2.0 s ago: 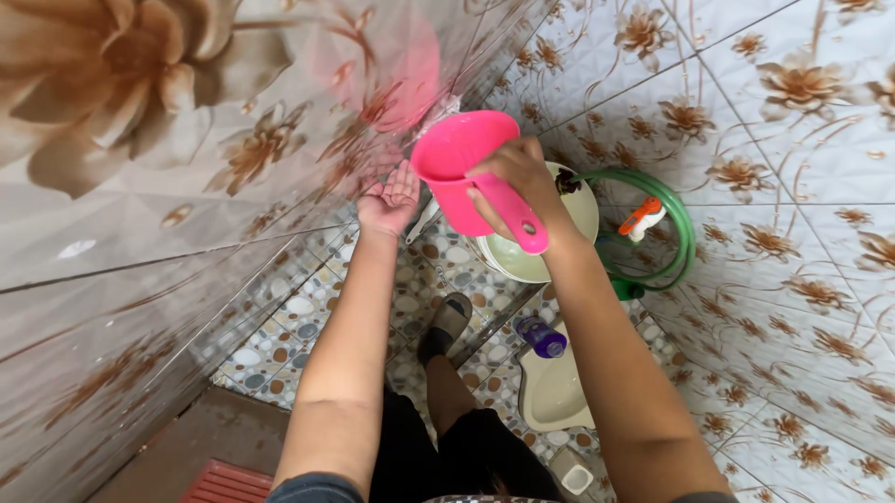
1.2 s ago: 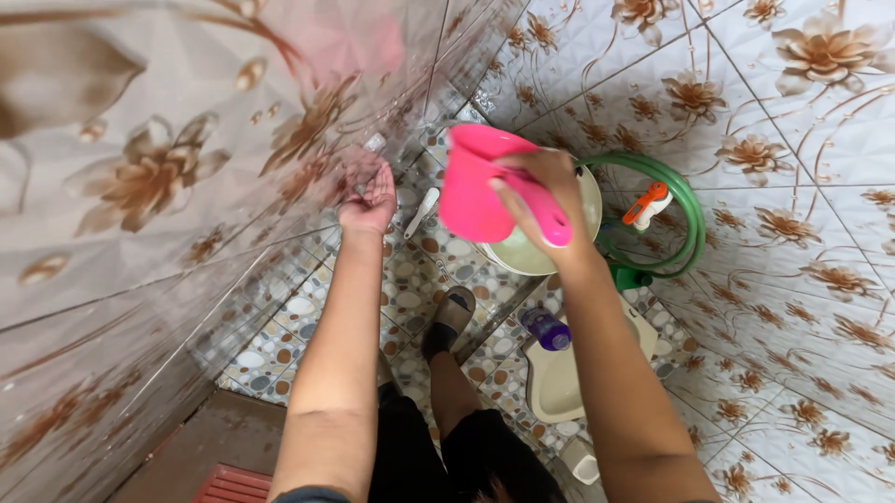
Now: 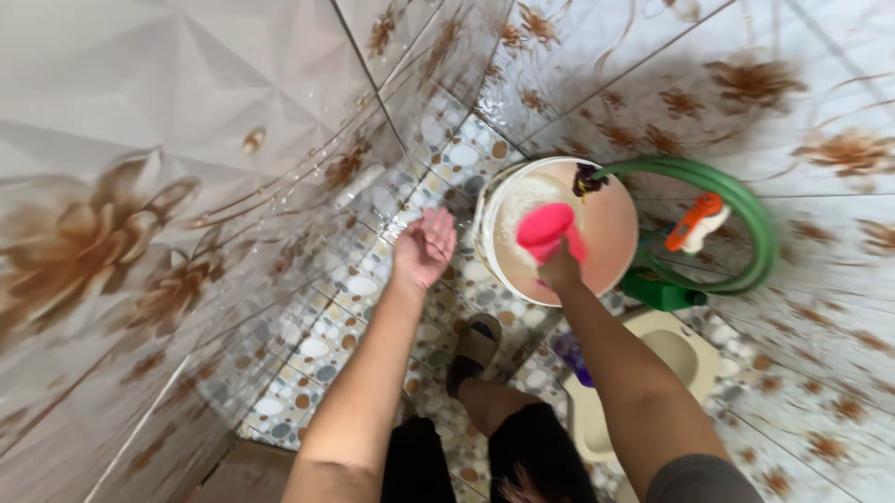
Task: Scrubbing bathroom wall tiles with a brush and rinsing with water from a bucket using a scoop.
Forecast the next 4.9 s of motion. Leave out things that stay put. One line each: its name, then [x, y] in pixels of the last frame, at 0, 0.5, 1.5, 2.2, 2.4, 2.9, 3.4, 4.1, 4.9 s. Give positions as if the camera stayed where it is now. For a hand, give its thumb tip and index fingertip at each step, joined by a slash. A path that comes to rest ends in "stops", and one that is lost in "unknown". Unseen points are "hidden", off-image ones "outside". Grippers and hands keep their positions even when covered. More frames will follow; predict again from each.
pink plastic water scoop: [550, 233] [538, 221] [555, 168] [456, 211] [444, 220] [449, 214] [561, 212] [509, 232] [478, 265]
left hand: [419, 222]/[432, 210] [432, 275]/[441, 264] [404, 206]/[417, 191] [399, 195]/[409, 191] [392, 197]/[399, 197] [412, 191]/[425, 190] [393, 221]/[400, 222] [387, 233]/[394, 227] [345, 288]/[351, 281]
right hand: [539, 270]/[558, 250] [527, 243]/[529, 245] [509, 279]/[540, 229] [438, 339]/[465, 285] [433, 355]/[449, 302] [467, 318]/[472, 285] [528, 270]/[552, 245] [503, 270]/[509, 262] [514, 330]/[506, 302]

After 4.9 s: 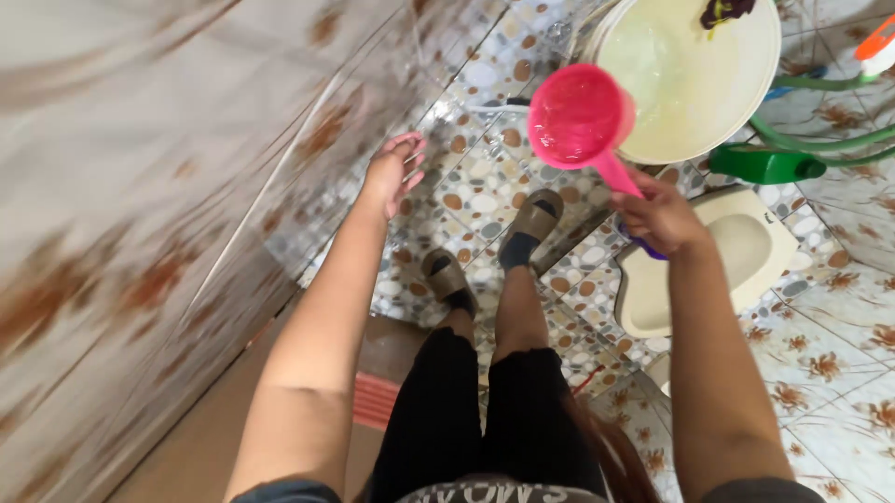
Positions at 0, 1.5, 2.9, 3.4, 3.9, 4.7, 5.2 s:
pink plastic water scoop: [580, 119] [441, 152] [637, 65] [621, 29] [540, 49] [611, 65] [624, 127]
left hand: [411, 144]/[417, 137] [396, 157]/[406, 151] [454, 156]/[459, 155] [483, 126]/[488, 125] [415, 153]/[423, 152] [421, 177]/[427, 176] [432, 169]/[437, 170]
right hand: [618, 201]/[609, 171] [458, 238]/[451, 204] [651, 132]/[654, 104] [663, 130]/[664, 84] [568, 118]/[559, 78] [613, 174]/[617, 139] [623, 174]/[625, 171]

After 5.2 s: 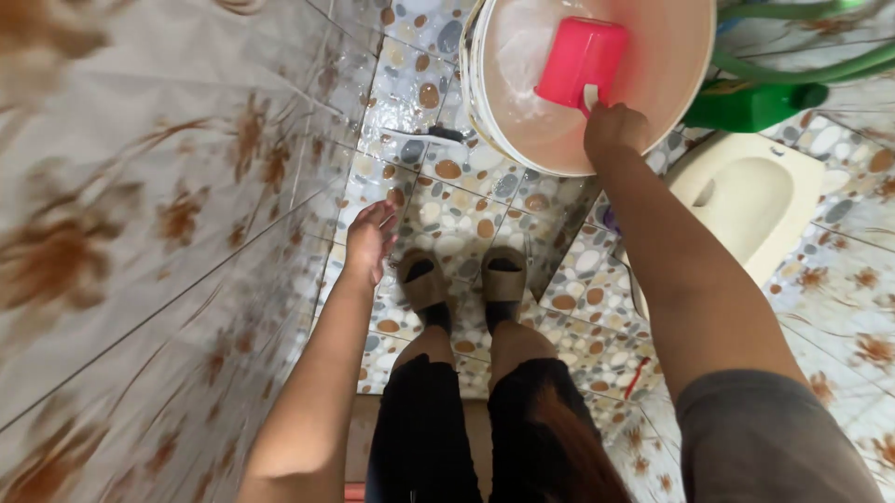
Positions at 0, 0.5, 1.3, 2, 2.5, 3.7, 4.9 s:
pink plastic water scoop: [583, 64] [538, 58] [769, 198] [670, 211] [571, 232] [675, 93] [579, 95]
left hand: [379, 205]/[388, 201] [400, 214]/[409, 210] [470, 228]/[478, 221] [468, 220]/[475, 216] [495, 208]/[501, 206] [469, 195]/[478, 192] [467, 180]/[477, 180]
right hand: [600, 120]/[602, 114] [577, 103]/[565, 95] [767, 262]/[766, 262] [684, 248]/[671, 250] [597, 286]/[586, 272] [651, 175]/[653, 157] [639, 212]/[609, 194]

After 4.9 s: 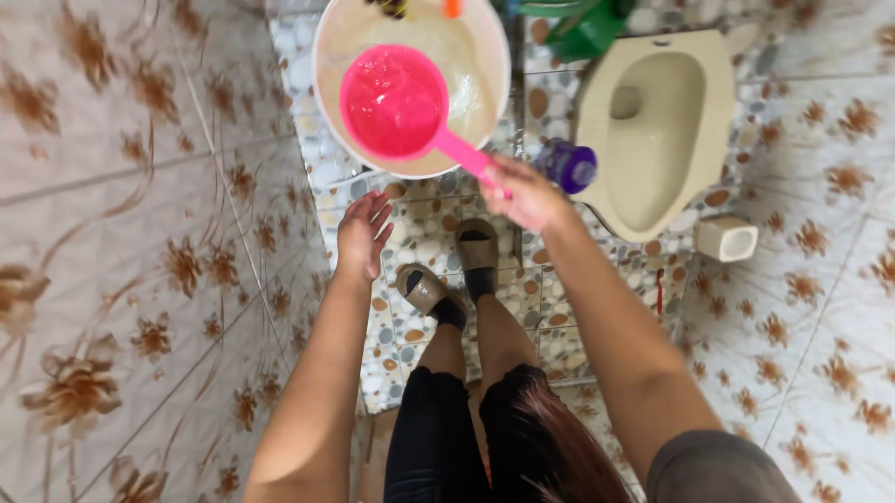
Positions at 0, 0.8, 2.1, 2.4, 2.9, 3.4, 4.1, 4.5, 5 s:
pink plastic water scoop: [397, 105] [696, 218] [781, 116] [745, 143] [579, 190] [503, 207] [435, 90] [452, 80] [484, 49]
left hand: [364, 198]/[376, 193] [459, 171]/[464, 166] [461, 171]/[466, 166] [457, 176]/[462, 170] [451, 183]/[457, 178] [440, 176]/[437, 183] [402, 185]/[418, 206] [415, 216]/[408, 206] [381, 231]/[379, 224]
right hand: [487, 167]/[468, 160] [702, 262]/[700, 255] [746, 182]/[760, 164] [713, 212]/[714, 197] [561, 298]/[578, 265] [532, 312]/[533, 288] [461, 173]/[458, 131] [468, 142]/[467, 114] [492, 103]/[493, 94]

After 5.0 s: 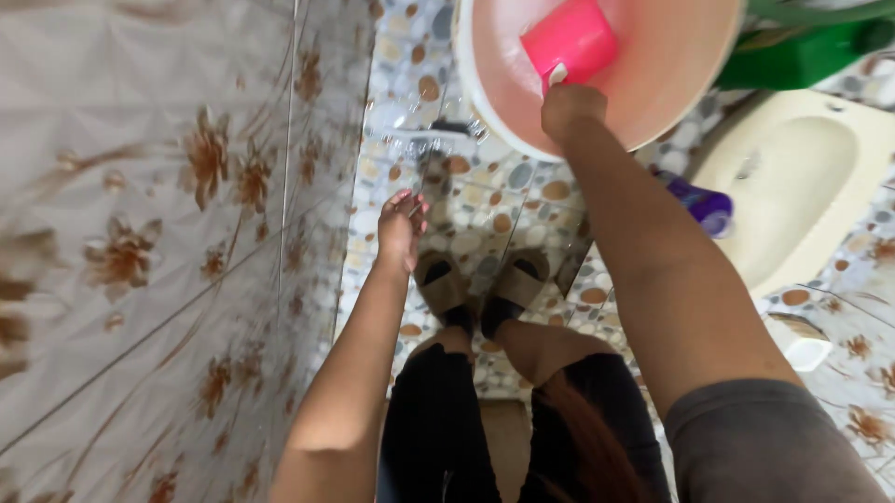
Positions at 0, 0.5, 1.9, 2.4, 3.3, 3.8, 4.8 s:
pink plastic water scoop: [569, 42] [516, 37] [536, 180] [584, 195] [609, 252] [590, 191] [582, 55]
left hand: [410, 198]/[409, 190] [405, 214]/[405, 207] [513, 201]/[487, 126] [557, 212]/[541, 135] [537, 201]/[534, 192] [511, 189]/[513, 183] [543, 222]/[543, 171]
right hand: [560, 99]/[562, 91] [595, 109]/[586, 94] [566, 229]/[553, 215] [576, 177]/[563, 172] [616, 287]/[585, 287] [609, 243]/[589, 235] [557, 228]/[587, 179]

